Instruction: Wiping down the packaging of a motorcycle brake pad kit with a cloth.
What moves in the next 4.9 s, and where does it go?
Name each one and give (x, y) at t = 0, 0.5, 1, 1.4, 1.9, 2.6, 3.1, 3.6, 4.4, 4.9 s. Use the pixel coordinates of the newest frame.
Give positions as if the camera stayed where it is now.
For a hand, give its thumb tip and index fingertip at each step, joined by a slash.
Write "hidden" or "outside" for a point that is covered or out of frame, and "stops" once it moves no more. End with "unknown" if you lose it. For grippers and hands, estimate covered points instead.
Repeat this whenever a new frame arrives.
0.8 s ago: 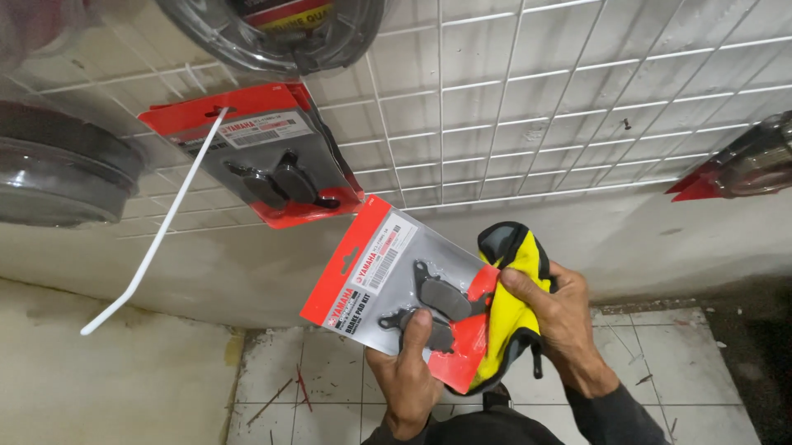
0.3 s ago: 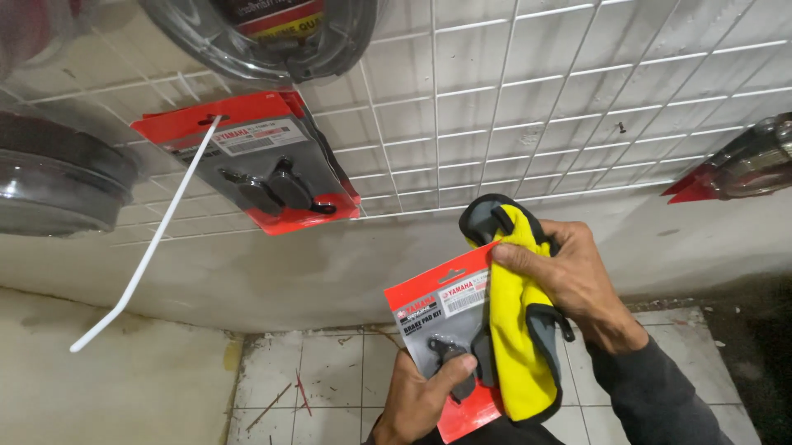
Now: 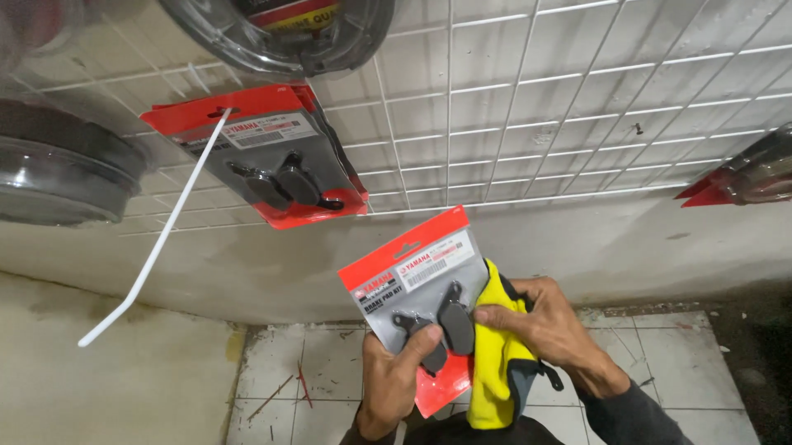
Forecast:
red and gray Yamaha brake pad package: (424, 307) (403, 284) (402, 294) (440, 305) (436, 307) (459, 359) (450, 339) (433, 312) (378, 296) (391, 306)
yellow and gray cloth: (501, 349) (485, 346) (551, 290) (517, 316) (511, 319) (497, 268) (499, 299) (509, 338) (479, 349) (477, 353)
left hand: (434, 331)/(435, 308) (422, 307)/(411, 284) (411, 315)/(404, 290) (444, 325)/(443, 307) (439, 326)/(441, 304) (454, 376)/(462, 354) (445, 359)/(449, 347) (440, 336)/(442, 320) (392, 315)/(383, 292) (399, 322)/(396, 306)
right hand: (481, 314)/(477, 311) (479, 325)/(470, 319) (571, 257)/(545, 254) (488, 322)/(484, 302) (494, 334)/(490, 305) (489, 269)/(487, 262) (488, 310)/(481, 299) (486, 337)/(480, 331) (490, 312)/(471, 313) (461, 329)/(456, 325)

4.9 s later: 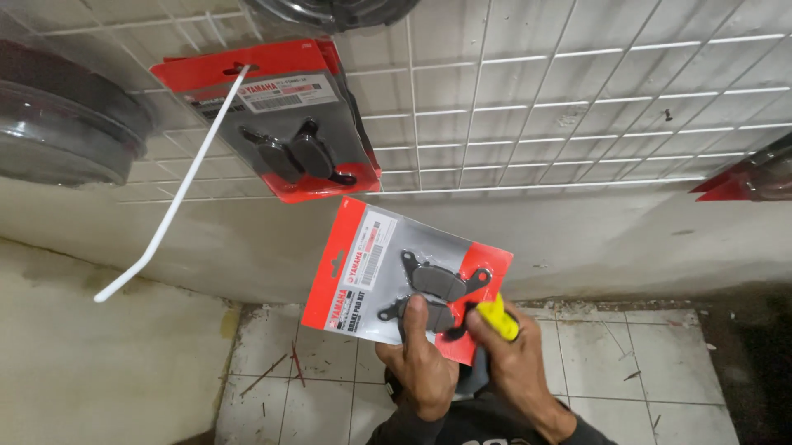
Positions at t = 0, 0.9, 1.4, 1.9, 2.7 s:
red and gray Yamaha brake pad package: (406, 282) (465, 310) (485, 341) (442, 303) (436, 300)
yellow and gray cloth: (490, 334) (531, 301) (526, 248) (522, 342) (518, 348)
left hand: (414, 298)/(411, 283) (465, 334)/(467, 314) (479, 360)/(483, 346) (447, 324)/(448, 304) (441, 321)/(440, 299)
right hand: (476, 309)/(469, 306) (499, 305)/(504, 300) (523, 240)/(517, 246) (498, 325)/(497, 331) (496, 334)/(497, 341)

